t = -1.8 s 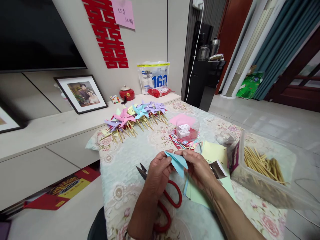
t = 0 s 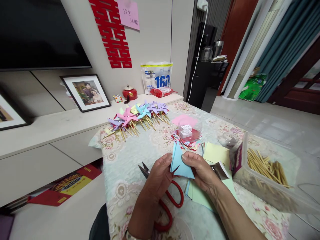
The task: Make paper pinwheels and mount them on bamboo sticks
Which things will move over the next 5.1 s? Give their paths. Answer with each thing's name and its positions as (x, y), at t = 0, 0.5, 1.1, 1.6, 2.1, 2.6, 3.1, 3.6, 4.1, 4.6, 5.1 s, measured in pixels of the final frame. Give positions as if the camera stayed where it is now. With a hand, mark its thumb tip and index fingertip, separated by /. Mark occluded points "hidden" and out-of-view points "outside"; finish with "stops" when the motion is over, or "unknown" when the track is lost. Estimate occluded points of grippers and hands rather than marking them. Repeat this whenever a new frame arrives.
light blue paper square: (179, 162) (176, 163) (168, 158) (174, 156) (174, 158) (171, 154) (172, 156) (166, 155) (179, 151) (176, 148) (167, 152)
left hand: (175, 157)/(177, 161) (180, 164)/(177, 154) (171, 159)/(172, 153) (173, 159)/(174, 154) (176, 158)/(177, 153) (172, 154)/(169, 146) (174, 156)/(174, 157) (169, 158)/(167, 153) (171, 154)/(166, 156) (176, 157)/(178, 156) (170, 154)/(168, 152)
right hand: (182, 157)/(185, 163) (181, 154)/(178, 157) (175, 165)/(173, 155) (180, 156)/(187, 164) (179, 157)/(184, 164) (177, 160)/(181, 145) (179, 159)/(183, 143) (182, 154)/(184, 143) (185, 153)/(186, 152) (179, 161)/(174, 156) (175, 165)/(171, 157)

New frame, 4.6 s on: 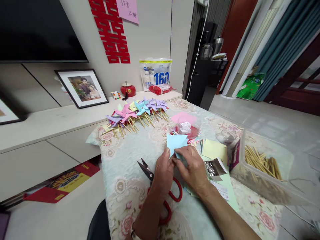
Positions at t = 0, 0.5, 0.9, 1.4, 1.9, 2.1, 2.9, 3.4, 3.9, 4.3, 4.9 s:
light blue paper square: (176, 145) (167, 149) (166, 150) (168, 149) (170, 150) (171, 151) (173, 152) (174, 152) (173, 153) (173, 152) (178, 167)
left hand: (176, 153)/(177, 152) (169, 150)/(167, 149) (169, 151)/(166, 149) (169, 152)/(167, 150) (172, 154)/(170, 153) (173, 155)/(172, 154) (175, 159)/(175, 158) (177, 159)/(175, 160) (176, 156)/(174, 161) (176, 155)/(175, 160) (178, 164)/(177, 168)
right hand: (178, 157)/(174, 152) (175, 161)/(171, 153) (179, 156)/(175, 155) (176, 161)/(171, 161) (175, 160)/(176, 164) (175, 159)/(178, 164) (177, 158)/(182, 164) (177, 158)/(182, 164) (176, 158)/(181, 164) (176, 157)/(180, 164) (185, 154)/(183, 141)

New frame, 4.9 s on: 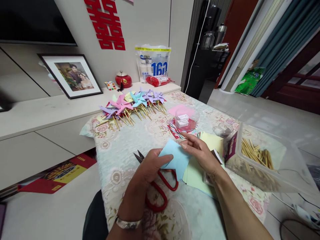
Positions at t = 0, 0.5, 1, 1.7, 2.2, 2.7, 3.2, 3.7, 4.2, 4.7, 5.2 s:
light blue paper square: (174, 158) (176, 165) (172, 155) (167, 146) (169, 146) (169, 149) (169, 147) (169, 147) (170, 148) (170, 148) (178, 163)
left hand: (175, 156)/(174, 159) (177, 163)/(177, 164) (173, 155)/(171, 150) (170, 149)/(168, 147) (172, 150)/(171, 150) (175, 151)/(172, 153) (173, 151)/(171, 148) (174, 148)/(173, 150) (174, 149)/(174, 150) (175, 151)/(172, 153) (179, 165)/(179, 160)
right hand: (182, 146)/(180, 133) (176, 164)/(172, 141) (177, 151)/(176, 138) (174, 157)/(172, 159) (175, 153)/(176, 156) (177, 154)/(177, 157) (176, 152)/(176, 156) (175, 153)/(177, 155) (176, 152)/(178, 155) (176, 152)/(179, 155) (179, 157)/(175, 139)

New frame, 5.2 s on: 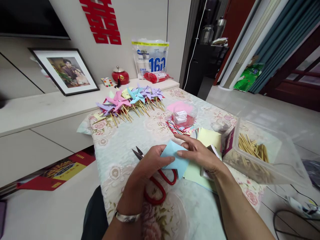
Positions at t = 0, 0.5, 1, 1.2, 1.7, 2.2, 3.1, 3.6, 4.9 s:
light blue paper square: (175, 158) (175, 153) (177, 141) (174, 142) (174, 143) stops
left hand: (177, 159)/(177, 155) (174, 150)/(170, 139) (178, 143)/(167, 137) (175, 143)/(167, 138) (174, 144)/(167, 139) (176, 145)/(168, 140) (177, 145)/(176, 141) (175, 145)/(174, 141) (175, 145)/(175, 143)
right hand: (177, 152)/(173, 135) (177, 152)/(174, 136) (178, 139)/(180, 131) (176, 141)/(178, 132) (177, 140)/(177, 132) (176, 144)/(178, 130) stops

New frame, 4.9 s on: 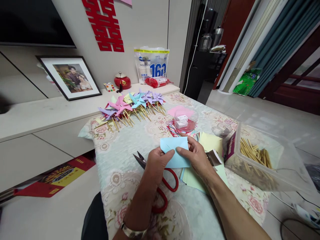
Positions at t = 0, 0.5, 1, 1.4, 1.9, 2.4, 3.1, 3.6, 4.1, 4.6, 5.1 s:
light blue paper square: (175, 151) (175, 150) (173, 150) (175, 151) (170, 148) (166, 147) (166, 146) (167, 147) stops
left hand: (177, 150)/(176, 148) (178, 150)/(177, 148) (176, 149)/(175, 146) (177, 151)/(176, 148) (173, 149)/(174, 144) (168, 146)/(169, 143) (170, 148)/(169, 146) (173, 149)/(172, 146) stops
right hand: (177, 148)/(179, 134) (176, 150)/(179, 133) (177, 149)/(179, 133) (176, 150)/(179, 133) (179, 147)/(183, 129) (176, 153)/(170, 150) (174, 155)/(173, 158) (177, 152)/(176, 156) stops

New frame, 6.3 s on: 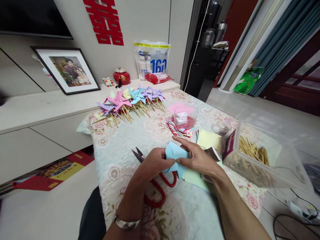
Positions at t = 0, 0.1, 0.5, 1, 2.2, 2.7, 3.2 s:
light blue paper square: (175, 159) (176, 159) (176, 158) (176, 156) (175, 149) stops
left hand: (177, 162)/(177, 162) (177, 163)/(177, 162) (177, 162)/(178, 159) (178, 156)/(176, 153) (176, 149)/(170, 149) (175, 151)/(169, 150) (176, 151)/(172, 151)
right hand: (180, 161)/(173, 137) (180, 161)/(172, 138) (181, 161)/(172, 139) (180, 158)/(173, 135) (179, 144)/(178, 132) (178, 145)/(179, 131) (176, 150)/(178, 130)

